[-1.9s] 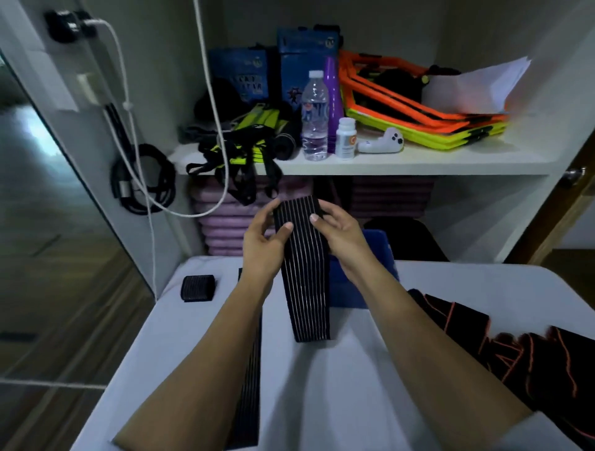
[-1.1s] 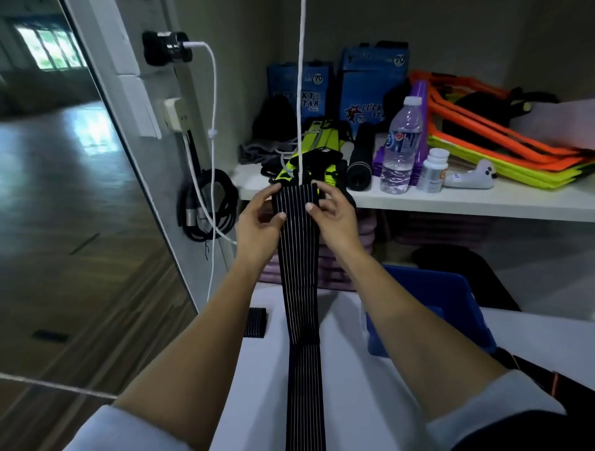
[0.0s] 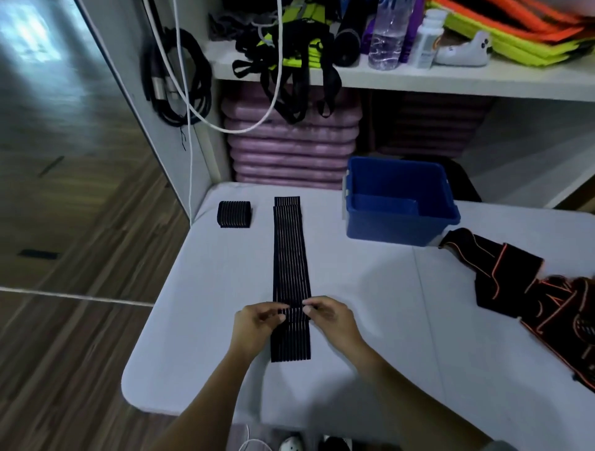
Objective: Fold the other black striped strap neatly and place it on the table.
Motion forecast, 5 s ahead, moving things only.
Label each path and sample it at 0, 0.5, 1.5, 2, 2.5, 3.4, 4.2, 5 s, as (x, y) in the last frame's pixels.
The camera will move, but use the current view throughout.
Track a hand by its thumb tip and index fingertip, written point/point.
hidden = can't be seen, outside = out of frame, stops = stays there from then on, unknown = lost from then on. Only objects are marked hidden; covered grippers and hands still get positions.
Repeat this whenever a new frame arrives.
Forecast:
black striped strap: (291, 265) (294, 278) (291, 268) (291, 256) (291, 258) (290, 275) (288, 282) (287, 273)
left hand: (283, 318)/(289, 307) (278, 346)/(286, 329) (278, 215)/(275, 204) (281, 202)/(281, 195) (280, 210)/(281, 196) (271, 330)/(276, 304) (282, 370)/(289, 342) (278, 322)/(277, 311)
right hand: (301, 308)/(300, 304) (304, 348)/(301, 323) (298, 221)/(309, 213) (293, 208)/(299, 194) (295, 212)/(303, 195) (304, 327)/(301, 299) (300, 368)/(293, 337) (298, 318)/(303, 308)

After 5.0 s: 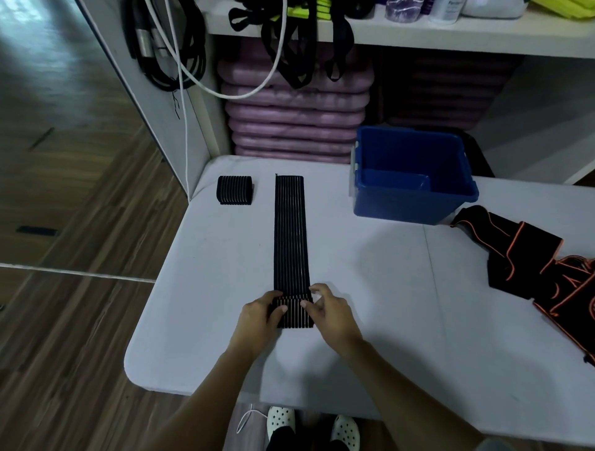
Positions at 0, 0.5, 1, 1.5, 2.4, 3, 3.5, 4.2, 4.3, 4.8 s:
black striped strap: (292, 253) (292, 248) (291, 238) (290, 235) (292, 225) (299, 227) (300, 225) (300, 215) (300, 215) (294, 213)
black striped strap: (292, 253) (292, 248) (290, 237) (290, 234) (291, 224) (298, 225) (300, 223) (299, 212) (299, 212) (293, 210)
left hand: (283, 304)/(282, 292) (287, 328)/(284, 297) (282, 277)/(279, 266) (283, 295)/(281, 267) (286, 272)/(280, 245) (288, 231)/(287, 228) (289, 260)/(287, 224) (291, 208)/(284, 210) (292, 208)/(285, 210) (283, 209)/(282, 204)
right hand: (303, 300)/(308, 289) (297, 327)/(299, 297) (301, 275)/(305, 268) (300, 295)/(300, 269) (298, 268)/(299, 241) (309, 235)/(315, 232) (311, 254)/(306, 224) (305, 213)/(320, 196) (306, 214)/(320, 194) (298, 219)/(307, 193)

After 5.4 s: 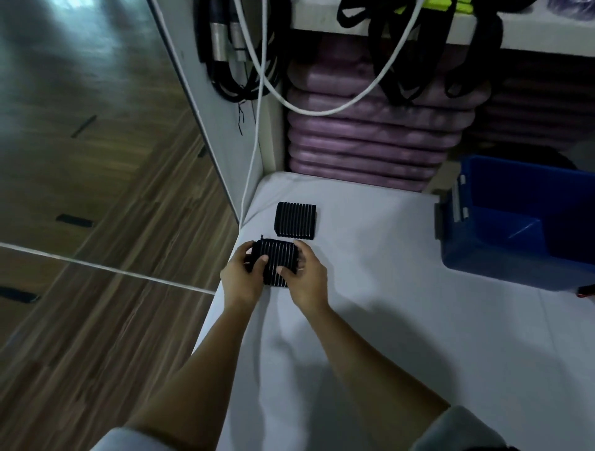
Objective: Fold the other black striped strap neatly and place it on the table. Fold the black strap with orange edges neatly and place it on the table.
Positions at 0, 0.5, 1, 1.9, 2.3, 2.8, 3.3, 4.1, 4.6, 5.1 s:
black strap with orange edges: outside outside outside outside outside outside outside (468, 295) (375, 146) (387, 283)
left hand: (263, 255)/(256, 241) (267, 260)/(258, 243) (417, 313)/(430, 312) outside outside outside outside (522, 234)/(491, 194) (416, 57)/(418, 1) (395, 331)/(394, 316)
right hand: (276, 269)/(292, 242) (290, 264)/(303, 244) (486, 344)/(481, 335) outside outside outside outside (541, 243)/(546, 190) (453, 77)/(470, 13) (425, 326)/(426, 309)

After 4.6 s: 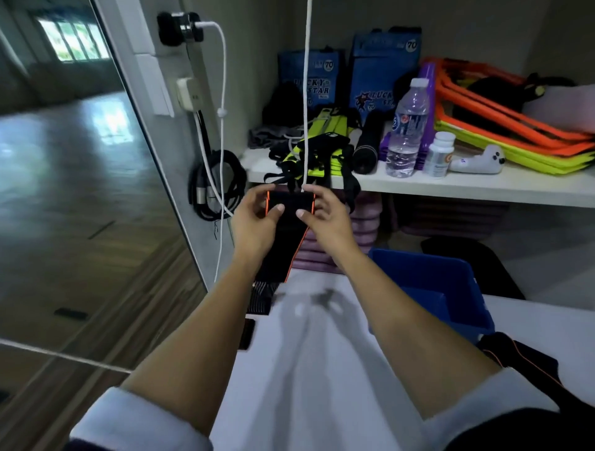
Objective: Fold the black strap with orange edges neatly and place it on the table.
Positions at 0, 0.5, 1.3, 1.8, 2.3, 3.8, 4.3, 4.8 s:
black strap with orange edges: (281, 246) (307, 342) (314, 382) (317, 388) stops
black strap with orange edges: (561, 401) (561, 401) (561, 401) (561, 401) (561, 401) (573, 354) (419, 327) (302, 246)
left hand: (280, 210)/(276, 190) (305, 374)/(304, 361) outside/(322, 447) (357, 432)/(362, 425) (494, 385)/(490, 373) (563, 304)/(552, 281) (413, 270)/(407, 246) (291, 209)/(290, 188)
right hand: (300, 216)/(302, 192) (328, 370)/(323, 354) outside/(329, 443) (365, 429)/(361, 415) (549, 403)/(543, 391) (573, 293)/(566, 277) (426, 265)/(425, 247) (309, 202)/(310, 183)

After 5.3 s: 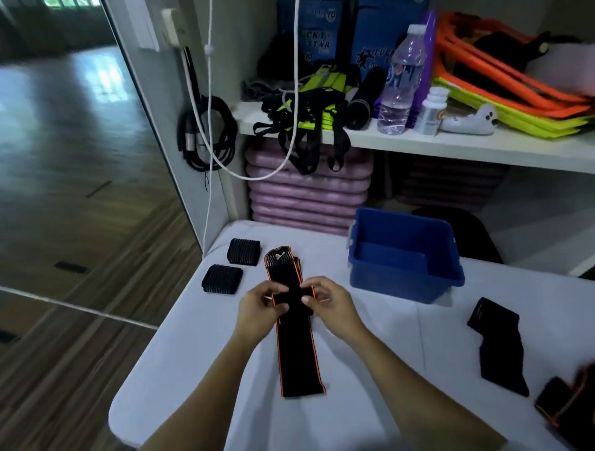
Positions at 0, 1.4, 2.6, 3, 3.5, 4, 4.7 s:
black strap with orange edges: (298, 344) (298, 344) (298, 344) (295, 322) (297, 326) (295, 321) (295, 315)
black strap with orange edges: (288, 284) (295, 325) (296, 326) (295, 322) (297, 326) (295, 321) (295, 315)
left hand: (284, 310)/(287, 292) (272, 274)/(263, 265) (279, 305)/(286, 296) (301, 384)/(300, 366) (301, 407)/(302, 381) (291, 366)/(290, 357) (292, 380)/(291, 353)
right hand: (302, 301)/(299, 289) (303, 282)/(303, 275) (305, 307)/(304, 298) (307, 396)/(302, 373) (316, 400)/(307, 379) (308, 361)/(306, 355) (313, 376)/(307, 356)

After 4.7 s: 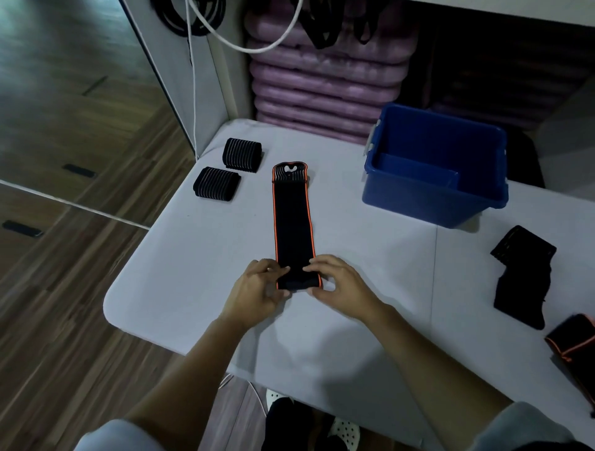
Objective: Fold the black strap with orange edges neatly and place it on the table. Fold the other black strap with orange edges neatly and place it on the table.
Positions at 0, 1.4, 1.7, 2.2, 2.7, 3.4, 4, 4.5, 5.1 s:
black strap with orange edges: (295, 228) (294, 219) (295, 221) (294, 209) (292, 206) (284, 150) (285, 148) (284, 143) (299, 148)
black strap with orange edges: (295, 228) (294, 219) (295, 221) (294, 209) (292, 206) (284, 150) (285, 148) (284, 143) (299, 148)
left hand: (286, 291)/(287, 266) (288, 234)/(284, 224) (292, 266)/(288, 229) (286, 225)/(279, 209) (282, 206)/(280, 196) (276, 153)/(274, 139) (278, 155)/(278, 141) (275, 160)/(276, 151) (402, 252)/(403, 253)
right hand: (308, 289)/(304, 270) (302, 236)/(307, 220) (299, 250)/(303, 232) (306, 225)/(309, 212) (300, 211)/(308, 196) (290, 156)/(301, 147) (293, 160)/(306, 151) (302, 168)/(311, 162) (447, 268)/(440, 261)

